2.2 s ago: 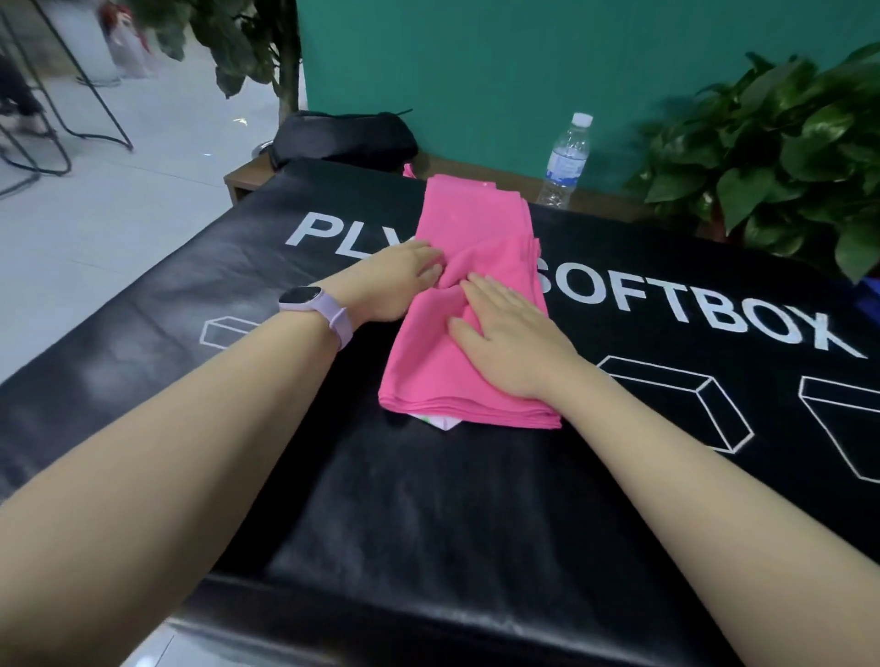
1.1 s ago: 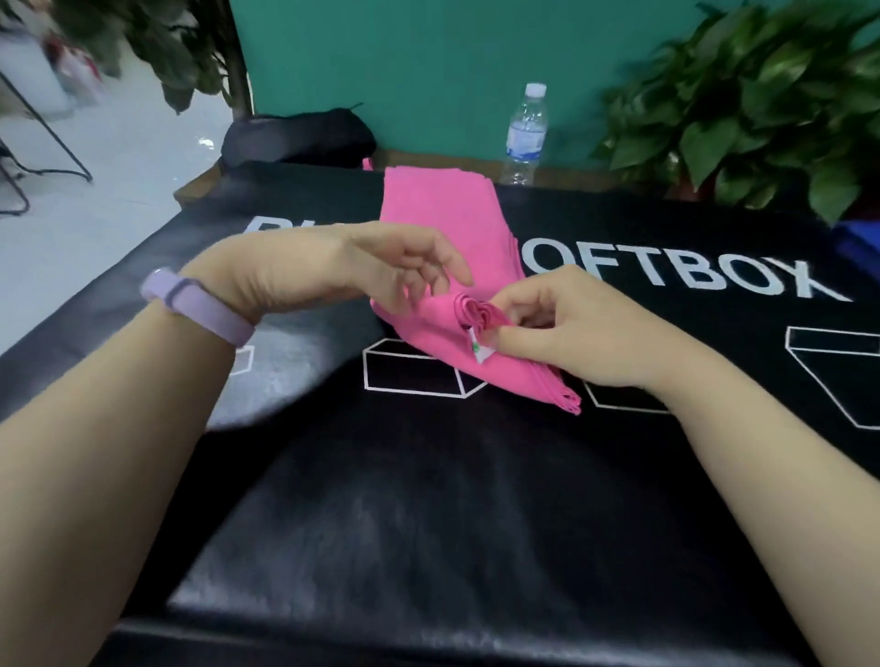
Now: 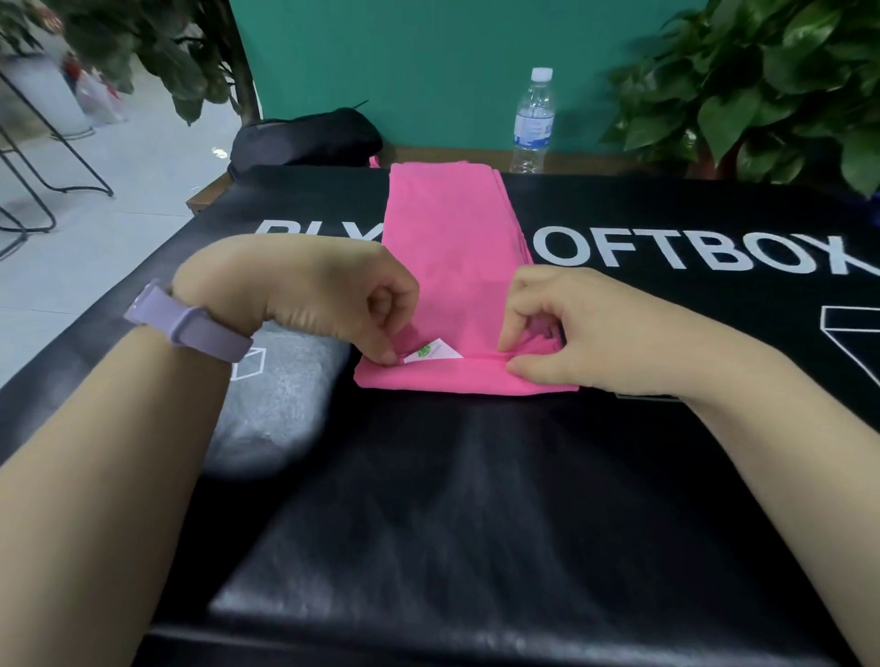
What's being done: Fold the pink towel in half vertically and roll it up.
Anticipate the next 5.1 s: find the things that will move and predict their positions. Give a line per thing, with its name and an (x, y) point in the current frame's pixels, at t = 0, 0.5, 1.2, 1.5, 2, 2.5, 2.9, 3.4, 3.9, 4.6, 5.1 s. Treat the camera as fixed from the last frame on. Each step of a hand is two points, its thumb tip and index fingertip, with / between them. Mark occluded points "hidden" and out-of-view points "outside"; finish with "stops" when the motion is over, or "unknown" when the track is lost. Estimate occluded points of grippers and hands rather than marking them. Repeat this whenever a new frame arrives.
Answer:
pink towel with loop: (458, 282) (455, 283) (459, 256) (456, 268) (449, 394) (442, 359) (440, 341) (437, 320) (440, 301) (436, 360) (441, 329)
left hand: (399, 365)/(391, 344) (447, 405)/(426, 365) (428, 321)/(428, 324) (450, 377)/(424, 371) (415, 540)/(395, 553) (415, 488)/(407, 470) (445, 503)/(428, 474) (445, 419)/(410, 447) (439, 395)/(422, 407) (407, 498)/(406, 526) (409, 433)/(400, 451)
right hand: (512, 371)/(508, 359) (511, 402)/(516, 376) (519, 320)/(518, 333) (552, 349)/(538, 354) (572, 585)/(538, 541) (518, 459)/(519, 482) (506, 441)/(527, 429) (486, 420)/(491, 418) (492, 371)/(496, 379) (467, 478)/(482, 478) (466, 459)/(481, 457)

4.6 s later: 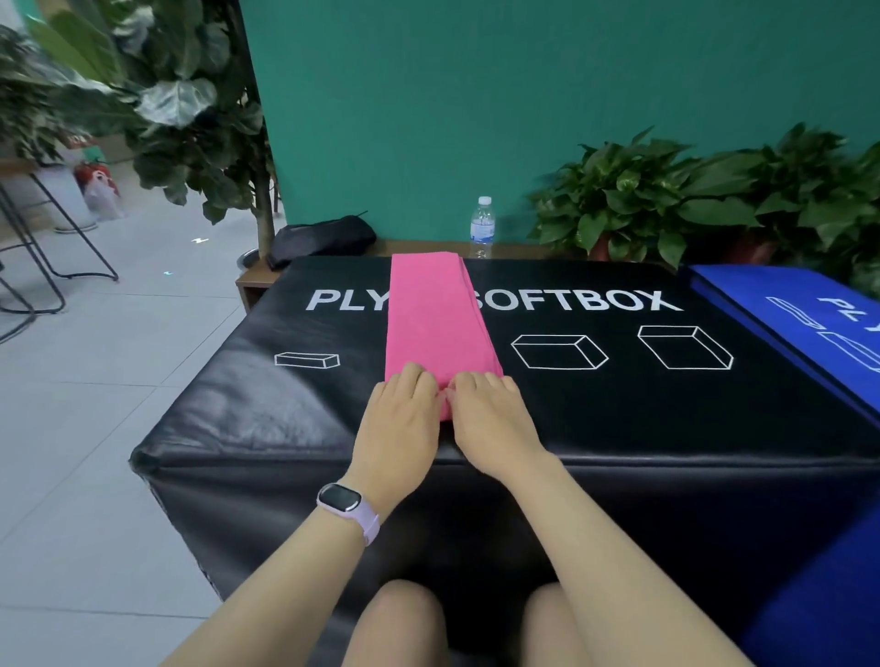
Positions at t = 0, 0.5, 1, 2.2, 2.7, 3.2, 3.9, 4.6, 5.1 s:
pink towel with loop: (439, 337) (439, 327) (432, 323) (433, 317) (432, 345) (430, 339) (425, 331) (422, 320) (419, 311)
left hand: (429, 398)/(429, 410) (426, 377)/(422, 386) (420, 362)/(418, 367) (435, 349)/(427, 373) (422, 401)/(408, 424) (413, 368)/(412, 390) (399, 376)/(401, 384) (417, 345)/(410, 360) (407, 333)/(406, 351)
right hand: (455, 388)/(462, 399) (454, 383)/(461, 390) (455, 355)/(466, 360) (453, 361)/(468, 375) (465, 368)/(473, 403) (451, 380)/(462, 395) (443, 356)/(451, 370) (446, 348)/(455, 365) (441, 339)/(450, 356)

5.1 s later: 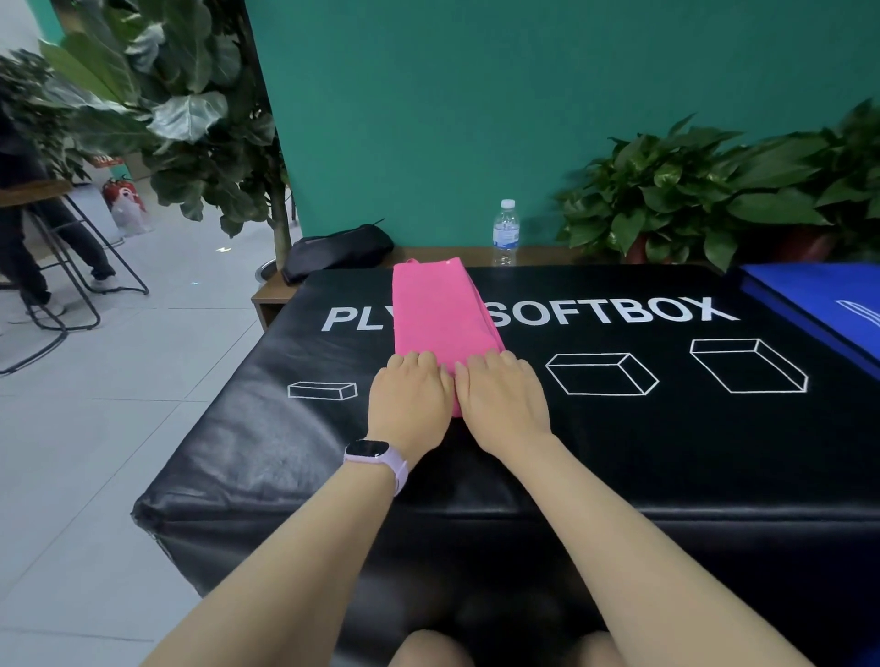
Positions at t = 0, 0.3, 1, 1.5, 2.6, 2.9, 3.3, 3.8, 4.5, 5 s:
pink towel with loop: (444, 337) (446, 332) (457, 389) (456, 379) (453, 375) (448, 392) (445, 384) (443, 366) (440, 350) (442, 381)
left hand: (431, 364)/(431, 382) (430, 357)/(425, 374) (437, 433)/(440, 446) (440, 408)/(434, 411) (431, 408)/(437, 418) (453, 432)/(435, 452) (447, 409)/(436, 434) (445, 393)/(438, 415) (421, 375)/(425, 385) (428, 422)/(427, 438)
right hand: (470, 368)/(480, 386) (464, 361)/(474, 380) (493, 432)/(498, 461) (479, 420)/(495, 430) (483, 392)/(492, 425) (488, 414)/(501, 438) (480, 407)/(490, 429) (479, 377)/(480, 396) (471, 356)/(472, 378) (465, 395)/(483, 430)

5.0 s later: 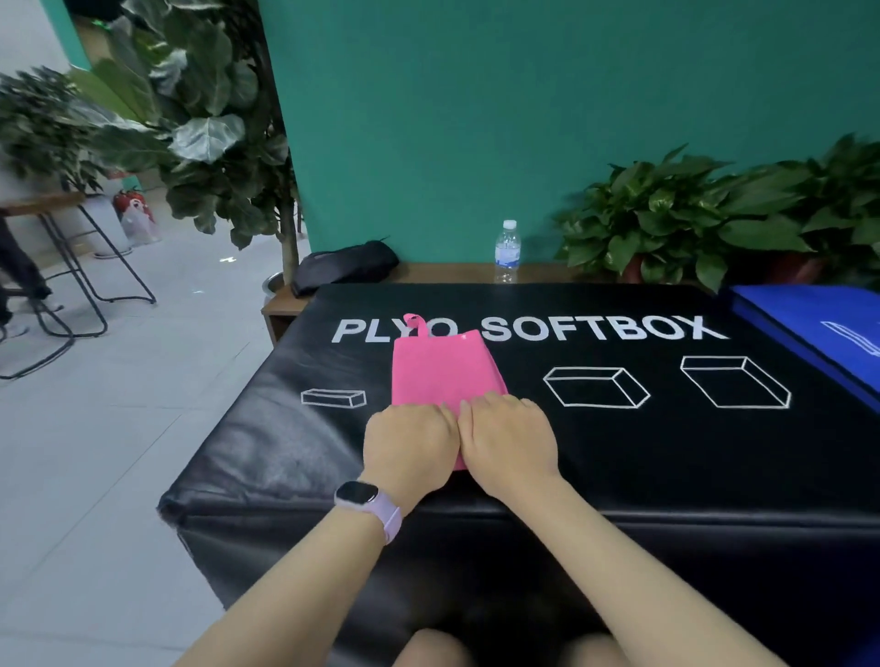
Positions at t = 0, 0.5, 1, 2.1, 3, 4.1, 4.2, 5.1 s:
pink towel with loop: (447, 392) (451, 401) (453, 390) (454, 421) (448, 403) (455, 432) (455, 432) (450, 413)
left hand: (433, 430)/(432, 445) (422, 429)/(432, 444) (420, 426)/(434, 434) (435, 449)/(439, 455) (427, 395)/(423, 394) (436, 424)/(429, 415) (432, 427)/(430, 429) (421, 396)/(425, 404)
right hand: (468, 405)/(485, 438) (468, 409)/(480, 440) (467, 397)/(473, 423) (475, 420)/(483, 447) (473, 383)/(476, 405) (479, 419)/(481, 440) (474, 405)/(479, 428) (470, 387)/(472, 392)

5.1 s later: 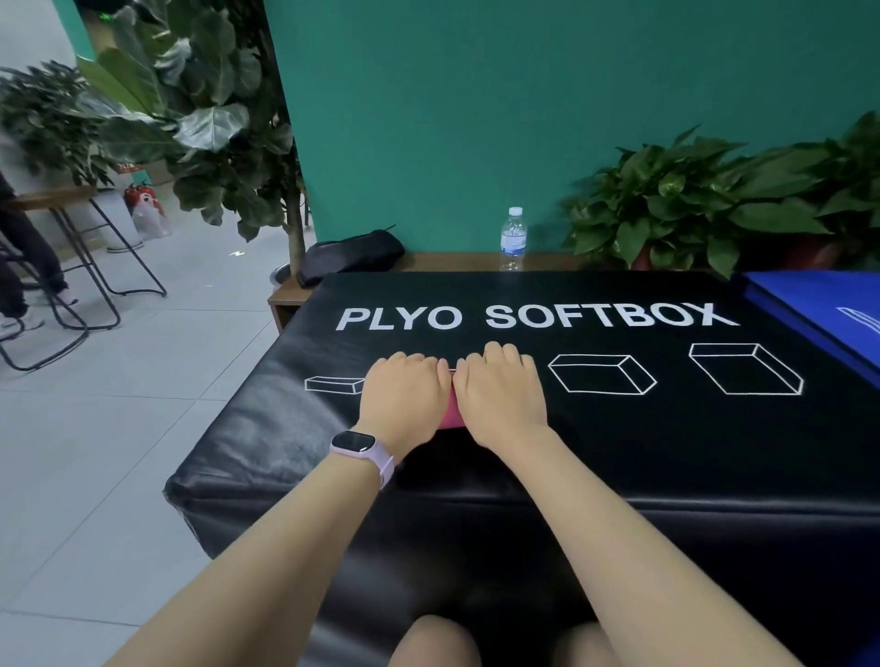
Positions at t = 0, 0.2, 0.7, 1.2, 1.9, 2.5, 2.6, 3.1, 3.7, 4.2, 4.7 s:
pink towel with loop: (452, 399) (452, 395) (454, 384) (451, 369) (440, 347) (454, 322) (452, 322) (473, 297) (478, 305) (465, 314) (455, 318)
left hand: (424, 382)/(427, 390) (439, 363)/(424, 379) (425, 367)/(429, 374) (425, 341)/(427, 349) (419, 300)/(418, 318) (429, 275)/(444, 301) (425, 288)/(442, 302) (453, 300)/(455, 284) (462, 313)/(452, 315) (427, 279)/(425, 294) (421, 288)/(425, 298)
right hand: (472, 373)/(475, 378) (471, 363)/(477, 381) (467, 346)/(472, 366) (466, 339)/(474, 358) (436, 367)/(452, 337) (443, 340)/(456, 308) (445, 341)/(452, 295) (468, 319)/(481, 273) (473, 328)/(483, 284) (466, 337)/(468, 288) (458, 341)/(454, 287)

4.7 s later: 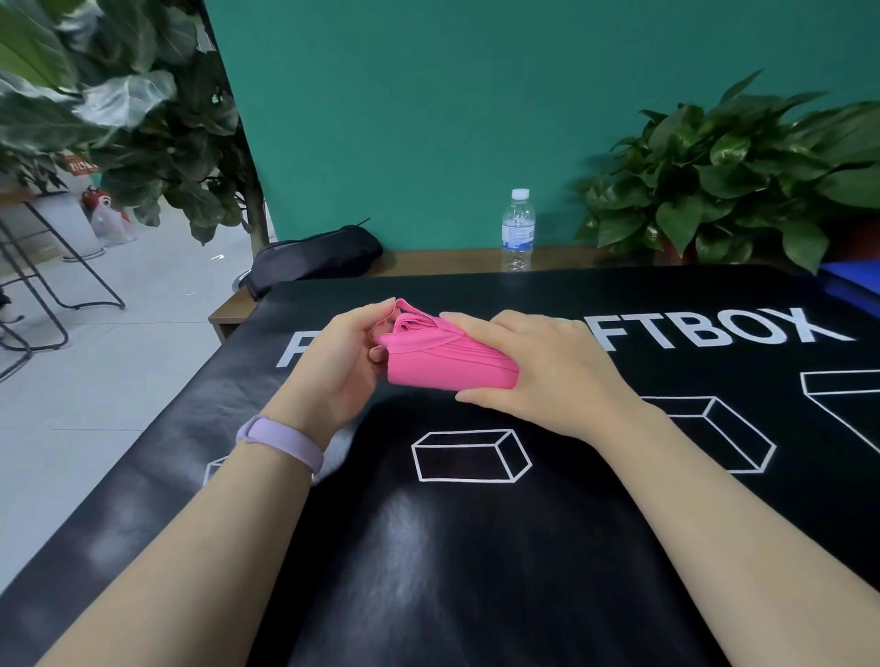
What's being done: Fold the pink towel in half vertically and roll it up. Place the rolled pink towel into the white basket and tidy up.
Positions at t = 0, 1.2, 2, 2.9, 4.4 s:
pink towel with loop: (451, 355) (462, 313) (467, 338) outside hidden
left hand: (395, 307)/(401, 324) (403, 326)/(399, 328) (440, 303)/(468, 310) outside unknown
right hand: (457, 393)/(448, 306) (449, 310)/(466, 280) (460, 308)/(459, 331) outside unknown

